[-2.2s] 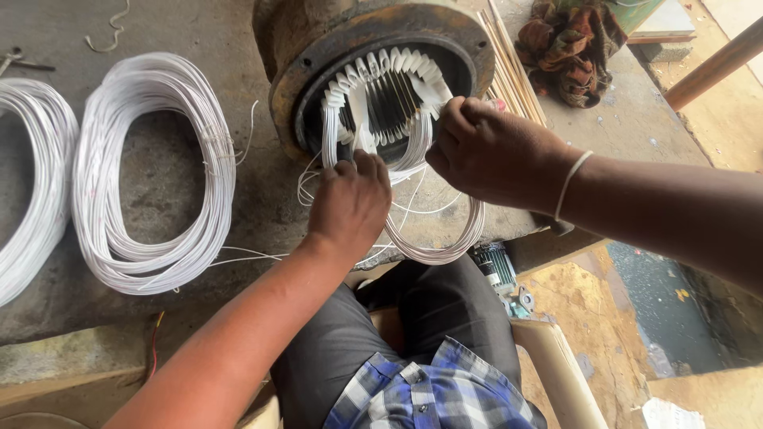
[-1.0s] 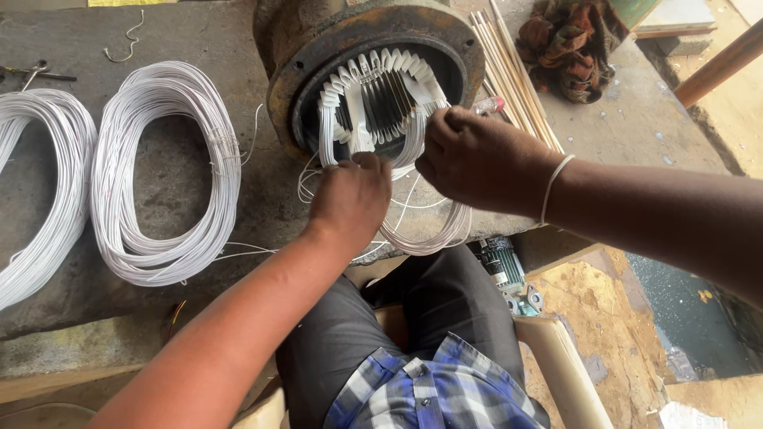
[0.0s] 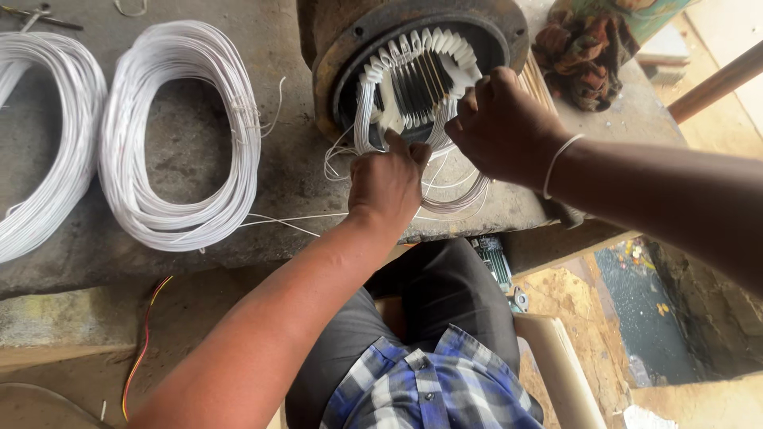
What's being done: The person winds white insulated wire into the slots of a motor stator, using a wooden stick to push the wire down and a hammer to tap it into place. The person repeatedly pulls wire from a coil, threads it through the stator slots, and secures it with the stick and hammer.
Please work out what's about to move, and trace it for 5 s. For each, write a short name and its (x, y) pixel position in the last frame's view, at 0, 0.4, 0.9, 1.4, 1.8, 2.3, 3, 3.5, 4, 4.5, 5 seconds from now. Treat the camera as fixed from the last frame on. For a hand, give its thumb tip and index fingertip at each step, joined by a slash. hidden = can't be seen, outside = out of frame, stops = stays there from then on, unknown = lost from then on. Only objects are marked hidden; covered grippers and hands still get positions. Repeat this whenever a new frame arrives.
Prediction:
white wire winding loops: (427, 173) (425, 153) (420, 156) (417, 147) (420, 145) (415, 144) (421, 139) stops
long wooden stick: hidden hidden hidden hidden hidden hidden hidden hidden (559, 81) (405, 299) (470, 297)
left hand: (400, 168)/(406, 135) (394, 180)/(398, 145) (397, 185)/(403, 152) (409, 176)/(396, 179) (416, 182)/(406, 149) (397, 172)/(398, 154) (375, 223)/(382, 191) (313, 283)/(312, 273) (327, 288)/(325, 276) (351, 240)/(354, 229) (382, 216)/(381, 224)
right hand: (473, 139)/(475, 117) (471, 144)/(475, 121) (438, 204)/(451, 185) (438, 170)/(438, 170) (449, 173)/(444, 160) (437, 166)/(441, 158) (475, 206)/(477, 178) (555, 161)/(560, 155) (564, 121)/(561, 116) (522, 348)/(505, 338) (439, 279)/(418, 229)

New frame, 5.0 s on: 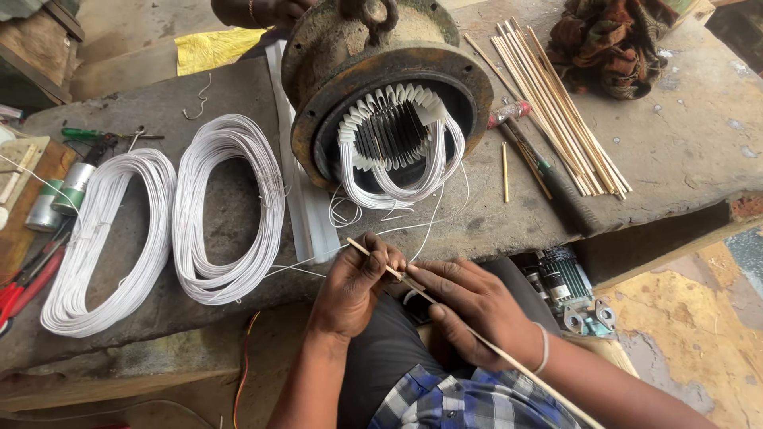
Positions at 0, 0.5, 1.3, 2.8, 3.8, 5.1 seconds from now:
long wooden stick: (471, 331) (481, 296) (453, 302) (409, 278) (418, 277) (423, 277)
left hand: (378, 257)/(384, 263) (361, 209)/(379, 173) (365, 212)/(374, 191) (396, 283)/(417, 285) (395, 290)/(397, 281) (430, 314)/(431, 303)
right hand: (430, 316)/(410, 266) (425, 231)/(406, 188) (407, 230)/(400, 199) (516, 180)/(524, 177) (395, 193)/(389, 164) (392, 178)/(400, 173)

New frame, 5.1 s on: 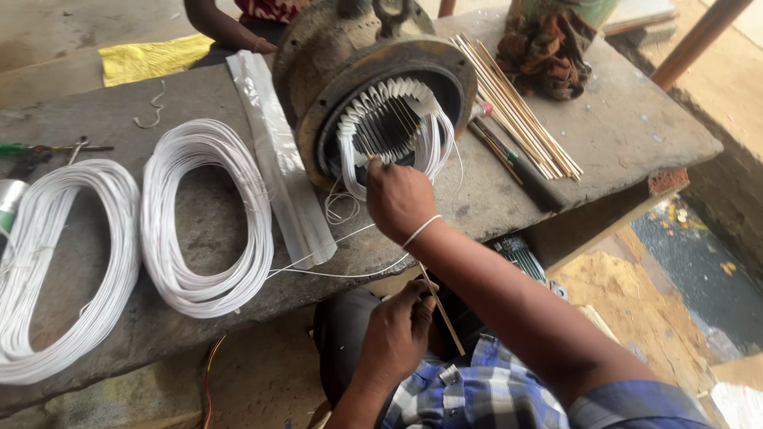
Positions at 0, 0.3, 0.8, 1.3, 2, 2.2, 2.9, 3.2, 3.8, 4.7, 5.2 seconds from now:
white wire winding loops: (405, 164) (405, 164) (405, 164) (405, 164) (405, 164) (405, 164) (405, 164) (405, 164) (398, 166) (388, 175) (376, 184)
long wooden stick: (420, 265) (433, 262) (471, 220) (461, 251) (446, 302) (477, 301) (548, 303) (519, 299) hidden hidden hidden
short wooden stick: (505, 164) (505, 164) hidden hidden hidden hidden (512, 173) (513, 188) (513, 188) hidden hidden
left hand: (434, 295)/(432, 287) (445, 305)/(440, 293) (475, 338)/(473, 316) (476, 336)/(472, 318) (433, 292)/(436, 286) (460, 279)/(458, 276) (512, 157)/(490, 142) (487, 147)/(442, 143) (467, 135)/(448, 150) (485, 146)/(474, 133) (474, 137)/(467, 133)
right hand: (379, 175)/(383, 171) (380, 176)/(384, 150) (394, 164)/(402, 168) (410, 145)/(409, 136) (445, 312)/(448, 300) (481, 310)/(468, 301) (536, 277)/(526, 259) (518, 302)/(507, 289) (554, 260)/(539, 232) (457, 129)/(453, 118) (505, 136)/(504, 144)

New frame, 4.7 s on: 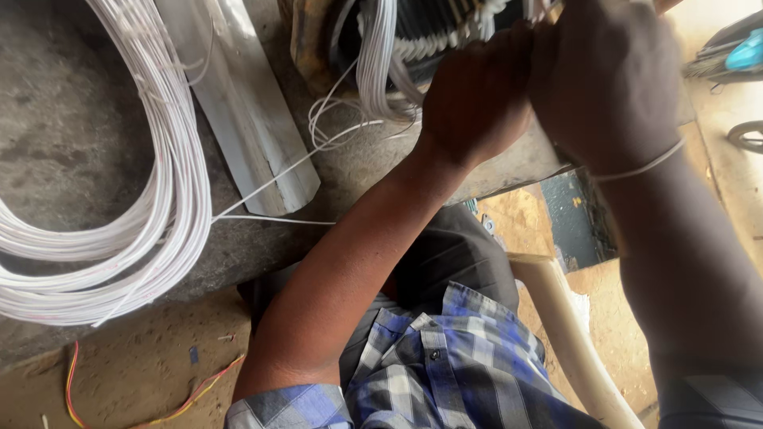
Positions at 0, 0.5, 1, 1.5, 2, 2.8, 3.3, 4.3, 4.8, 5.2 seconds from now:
white wire winding loops: (399, 77) (390, 91) (397, 95) (419, 86) (428, 79) (410, 85) (402, 84) (407, 77) (404, 79) (397, 77)
long wooden stick: hidden hidden hidden hidden hidden (557, 96) (557, 96) (557, 96) (541, 17) (537, 2)
small hammer with red head: hidden hidden hidden hidden hidden (547, 114) (544, 103) (553, 74) stops
left hand: (534, 64)/(529, 41) (545, 49)/(534, 38) (537, 81)/(547, 62) (551, 68)/(556, 59) (560, 59)/(560, 36) (497, 4)/outside (496, 13)/(500, 6) (500, 12)/(502, 4) (511, 11)/outside (513, 28)/(524, 5)
right hand: (549, 29)/(550, 9) (587, 59)/(576, 70) (579, 69)/(572, 73) (484, 94)/(484, 95) (482, 109)/(483, 106) (547, 124)/(551, 131) (548, 133)/(543, 139) (599, 81)/(600, 85) (545, 13)/(559, 30) (531, 11)/outside

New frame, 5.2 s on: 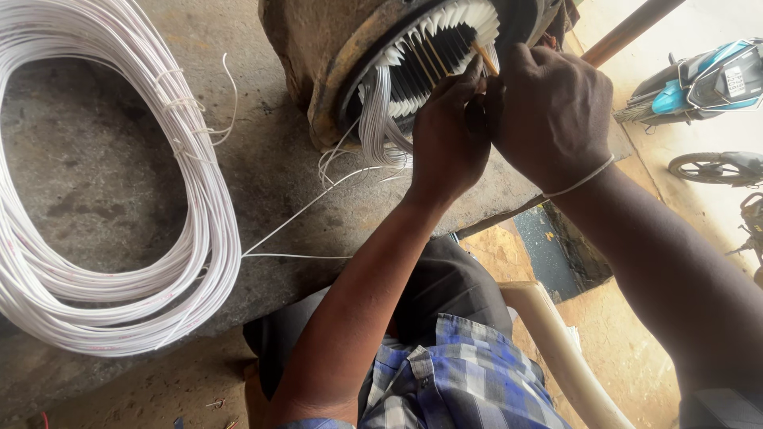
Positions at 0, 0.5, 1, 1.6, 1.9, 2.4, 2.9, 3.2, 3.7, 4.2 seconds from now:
white wire winding loops: (393, 133) (393, 136) (394, 140) (394, 127) (401, 133) (380, 121) stops
long wooden stick: (495, 74) (486, 68) (498, 80) (520, 130) (509, 139) (437, 160) (380, 168) (374, 176) (422, 178) (460, 180)
left hand: (479, 93)/(485, 76) (472, 97)/(478, 43) (477, 90)/(482, 68) (469, 79)/(467, 49) (492, 50)/(457, 56) (418, 41)/(395, 58) (378, 43)/(367, 58) (379, 46)/(370, 63) (395, 52)/(380, 60) (450, 103)/(436, 119)
right hand: (491, 81)/(516, 72) (495, 72)/(505, 79) (499, 83)/(508, 77) (491, 64)/(503, 53) (520, 157)/(522, 151) (443, 249)/(443, 228) (458, 250)/(447, 231) (460, 246)/(449, 228) (449, 256)/(441, 238) (438, 266)/(438, 255)

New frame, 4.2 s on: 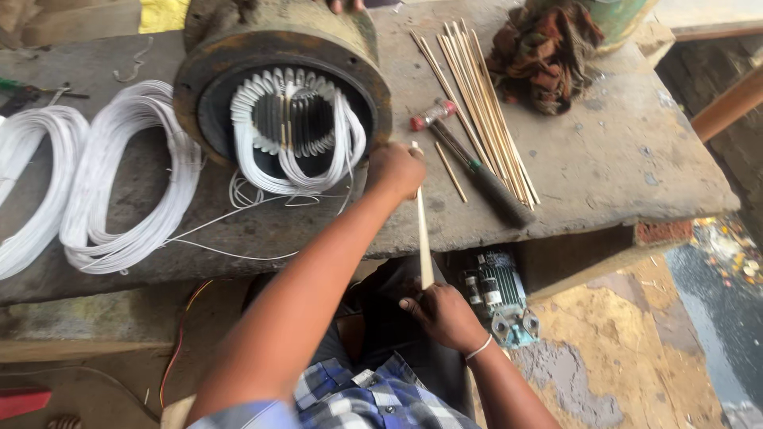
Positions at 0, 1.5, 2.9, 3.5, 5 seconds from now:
white wire winding loops: (300, 164) (331, 168) (332, 156) (331, 153) (329, 142)
left hand: (421, 145)/(416, 160) (340, 196)/(341, 192) (354, 195)/(350, 184) (360, 177)/(343, 145) (357, 130)/(350, 119)
right hand: (401, 304)/(416, 295) (354, 192)/(361, 180) (356, 179)/(358, 157) (379, 141)/(422, 75) (380, 140)/(414, 93)

